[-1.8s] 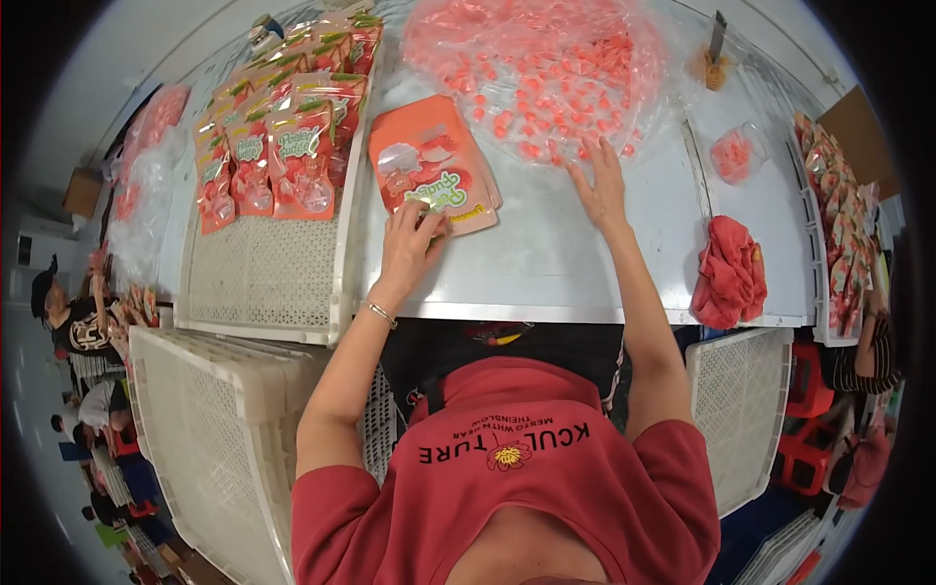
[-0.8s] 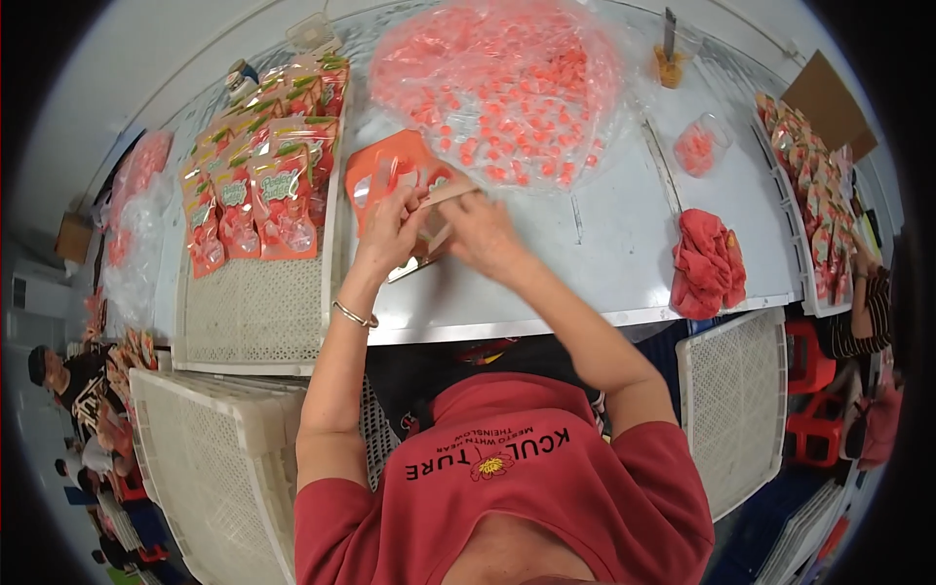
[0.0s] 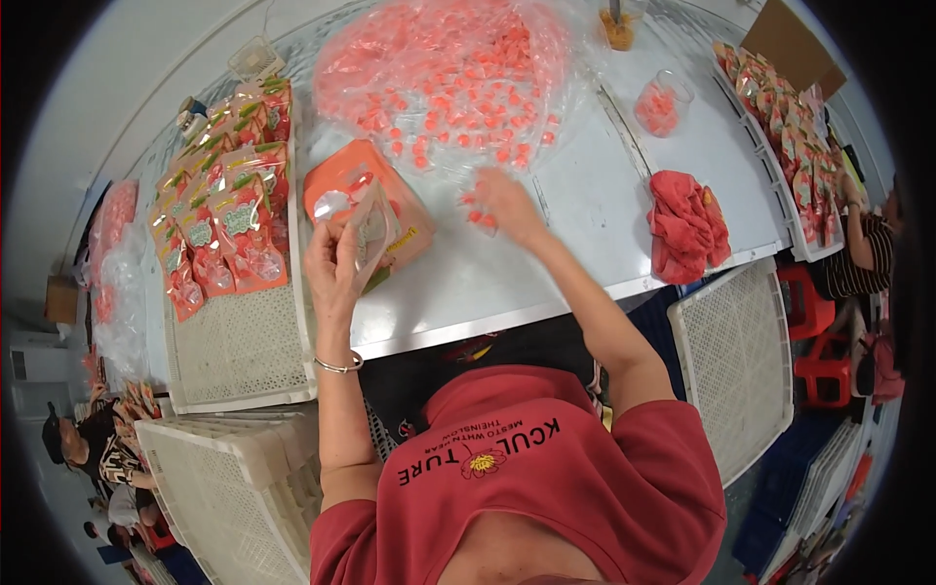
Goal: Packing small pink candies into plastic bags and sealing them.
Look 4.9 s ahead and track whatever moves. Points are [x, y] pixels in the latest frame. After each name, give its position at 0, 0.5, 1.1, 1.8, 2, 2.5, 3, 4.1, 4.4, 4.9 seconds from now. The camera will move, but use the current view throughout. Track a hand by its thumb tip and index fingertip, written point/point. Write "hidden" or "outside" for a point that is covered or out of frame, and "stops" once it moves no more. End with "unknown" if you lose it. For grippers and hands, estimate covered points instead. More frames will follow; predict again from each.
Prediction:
red printed candy pouch: [366, 241] [345, 241] [443, 162] [456, 167] [379, 166] [364, 237] [370, 244] [442, 154] [334, 148] [362, 228]
handful of wrapped pink candies: [480, 209] [486, 212] [530, 125] [458, 111] hidden hidden hidden hidden hidden hidden
handful of wrapped pink candies: hidden hidden hidden hidden hidden [525, 196] [535, 204] [450, 111] hidden hidden
left hand: [351, 226]/[348, 249] [333, 230]/[330, 250] [426, 149]/[418, 160] [420, 115]/[416, 124] [341, 119]/[340, 135] [318, 199]/[316, 224] [315, 205]/[315, 228] [409, 100]/[407, 118] [294, 119]/[298, 140] [316, 193]/[314, 219]
right hand: [487, 191]/[484, 173] [496, 192]/[496, 170] [542, 87]/[526, 97] [447, 144]/[448, 135] [437, 120]/[432, 117] [503, 191]/[510, 172] [537, 175]/[534, 152] [450, 180]/[443, 126] [443, 71]/[436, 68] [482, 204]/[487, 185]

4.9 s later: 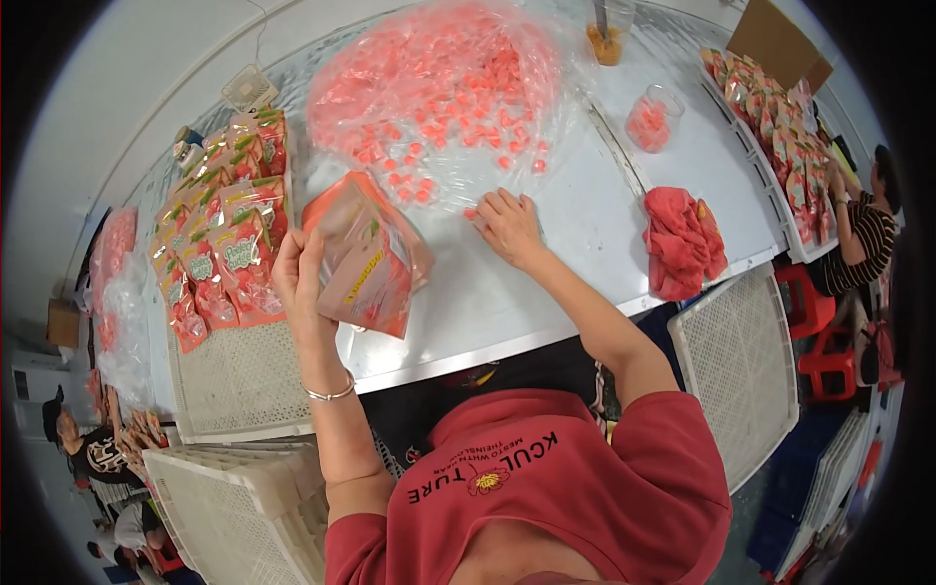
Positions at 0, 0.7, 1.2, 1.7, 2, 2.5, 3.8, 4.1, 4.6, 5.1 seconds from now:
red printed candy pouch: [363, 266] [397, 278] [473, 236] [473, 236] [478, 232] [480, 223] [464, 279] [475, 274] [408, 276] [192, 299]
handful of wrapped pink candies: [494, 215] [513, 223] [531, 164] [476, 146] [482, 205] hidden hidden hidden hidden hidden
left hand: [315, 232]/[315, 258] [306, 234]/[309, 254] [429, 188]/[426, 203] [446, 181]/[440, 195] [451, 187]/[446, 199] [416, 180]/[422, 195] [429, 224]/[433, 198] [435, 215]/[437, 197] [404, 215]/[410, 206] [208, 281]/[161, 291]
right hand: [480, 231]/[484, 211] [486, 231]/[492, 203] [519, 141]/[516, 147] [455, 145]/[468, 153] [466, 107]/[460, 117] [446, 238]/[449, 207] [475, 220]/[463, 197] [483, 212]/[477, 198] [433, 214]/[437, 201] [223, 244]/[220, 234]

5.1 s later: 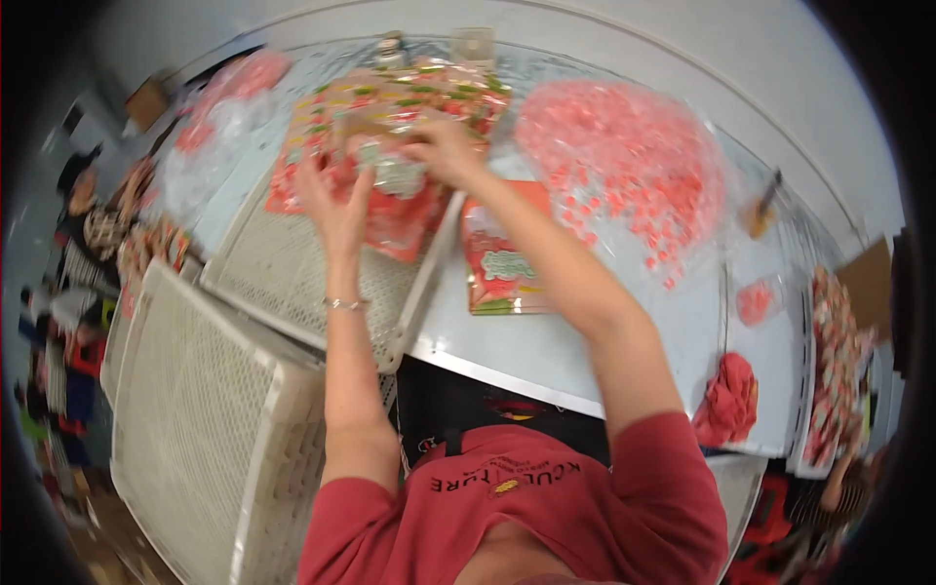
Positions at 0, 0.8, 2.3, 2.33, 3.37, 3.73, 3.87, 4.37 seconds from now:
red printed candy pouch: [388, 175] [384, 184] [394, 206] stops
red printed candy pouch: [505, 252] [505, 252] [522, 263] [522, 264] [538, 269] [537, 274] [541, 277] [513, 276]
handful of wrapped pink candies: hidden hidden [651, 308] [651, 308] [651, 308] [651, 308] [646, 315] [658, 340]
left hand: [382, 173]/[324, 143] [391, 211]/[363, 180] [528, 234]/[515, 239] [529, 230]/[516, 234] [542, 262]/[542, 256] [541, 251]/[531, 255] [537, 256]/[528, 265] [504, 256]/[491, 274]
right hand: [409, 155]/[409, 143] [591, 241]/[606, 226] [545, 271]/[545, 263] [544, 270]/[545, 261] [551, 302]/[553, 273] [612, 298]/[616, 285] [621, 319]/[631, 306] [664, 319]/[665, 309]

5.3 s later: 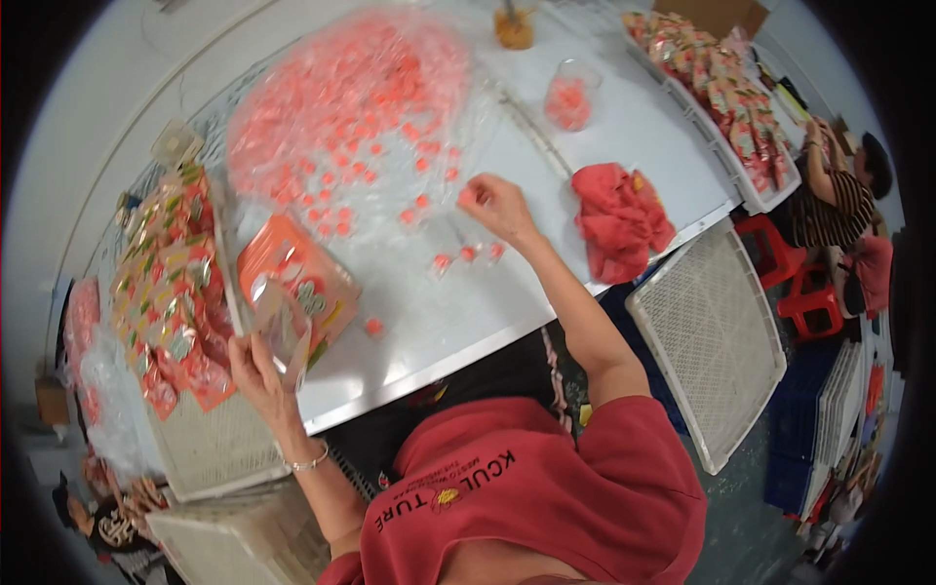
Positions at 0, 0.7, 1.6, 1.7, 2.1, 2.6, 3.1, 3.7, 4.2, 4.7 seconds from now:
red printed candy pouch: [282, 331] [282, 328] [276, 357] [281, 351] [265, 363] [270, 358] [267, 357] [346, 250] [277, 211] [251, 310]
handful of wrapped pink candies: [456, 257] [456, 257] [436, 256] [444, 253] [444, 253] [444, 253] [438, 256] [320, 201] hidden hidden
single wrapped pink candy: [496, 250] [496, 250] [496, 250] [496, 250] [496, 250] [489, 253] [519, 195] stops
left hand: [251, 337]/[259, 353] [252, 329]/[260, 346] [238, 360]/[253, 376] [246, 353]/[258, 369] [227, 368]/[242, 385] [228, 359]/[239, 375] [226, 358]/[241, 376] [319, 216]/[320, 227] [239, 194]/[243, 206] [199, 317]/[207, 335]
right hand: [463, 208]/[469, 194] [404, 175]/[416, 155] [442, 239]/[436, 230] [440, 200]/[435, 192] [431, 165]/[426, 158] [497, 243]/[492, 233] [429, 251]/[428, 227] [313, 173]/[312, 165] [277, 265]/[289, 223] [341, 230]/[340, 218]

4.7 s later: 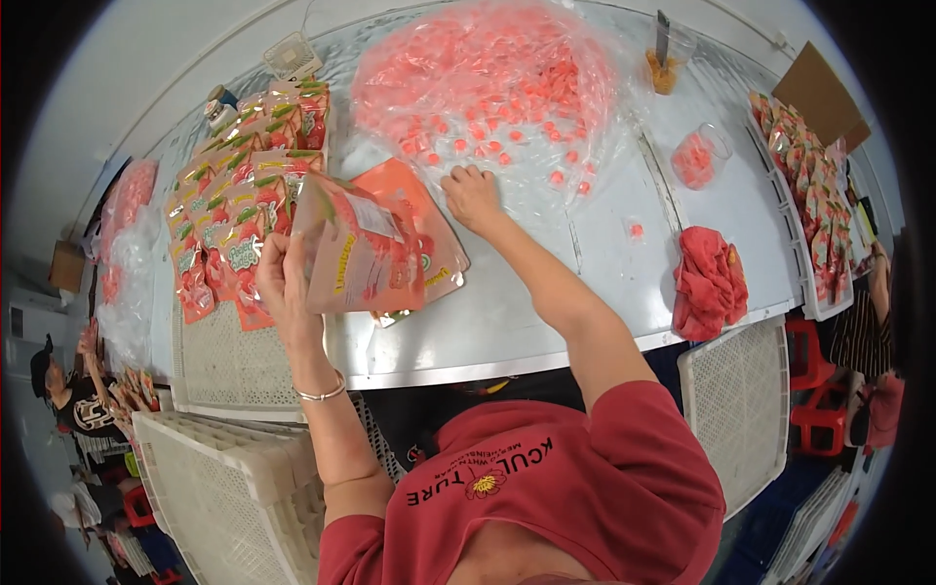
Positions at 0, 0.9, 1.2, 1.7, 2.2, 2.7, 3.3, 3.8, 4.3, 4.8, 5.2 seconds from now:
red printed candy pouch: [358, 249] [391, 264] [427, 242] [492, 226] [494, 228] [391, 174] [368, 264] [370, 297] [406, 283] [515, 235] [508, 247]
handful of wrapped pink candies: [467, 187] [522, 235] [531, 233] [502, 158] [474, 163] hidden hidden hidden hidden hidden hidden
handful of wrapped pink candies: hidden hidden hidden hidden hidden hidden [504, 192] [555, 261] [531, 265] [553, 207] [516, 191]
left hand: [295, 237]/[298, 259] [321, 247]/[323, 275] [359, 221]/[361, 244] [482, 172]/[472, 176] [465, 167]/[462, 173] [339, 151]/[344, 171] [310, 248]/[312, 272] [294, 275]/[298, 302] [333, 254]/[338, 279] [490, 190]/[478, 201] [476, 179]/[471, 191]
right hand: [449, 199]/[450, 187] [498, 254]/[504, 211] [511, 234]/[515, 225] [493, 152]/[488, 151] [455, 165]/[460, 156] [489, 60]/[453, 48] [482, 200]/[484, 187] [693, 173]/[656, 152] [509, 274]/[512, 257] [526, 172]/[542, 171] [481, 179]/[489, 166]

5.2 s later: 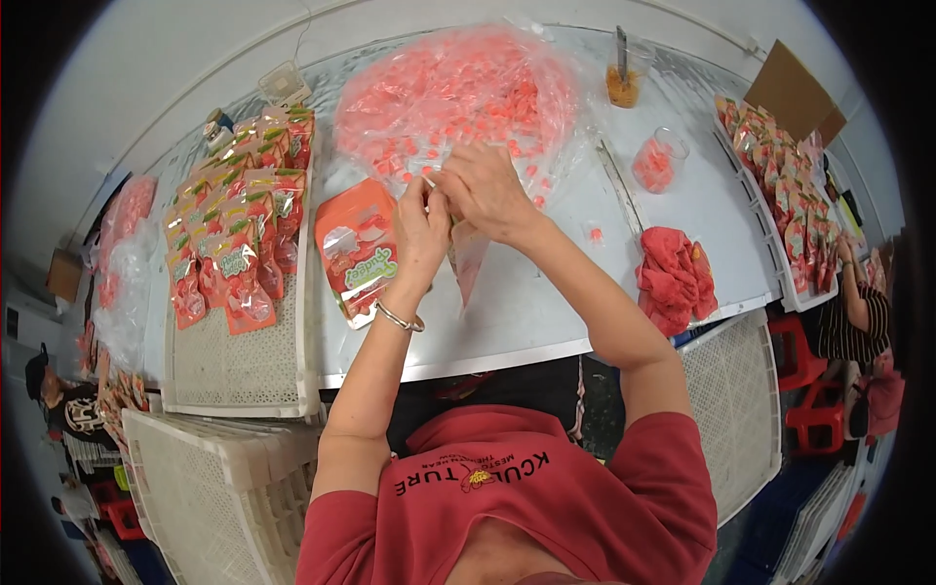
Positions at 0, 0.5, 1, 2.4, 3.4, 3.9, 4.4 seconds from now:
red printed candy pouch: [467, 246] [467, 222] [469, 279] [366, 284] [463, 297] [402, 296] [196, 284]
left hand: [437, 187]/[434, 198] [436, 192]/[434, 208] [464, 207]/[470, 228] [349, 256]/[350, 241] [425, 274]/[422, 269] [362, 286]/[360, 275] [264, 286]/[198, 296]
right hand: [439, 185]/[448, 175] [465, 248]/[468, 225] [505, 308]/[503, 274] [389, 252]/[391, 243] [458, 271]/[466, 261] [420, 258]/[426, 250] [201, 277]/[195, 257]

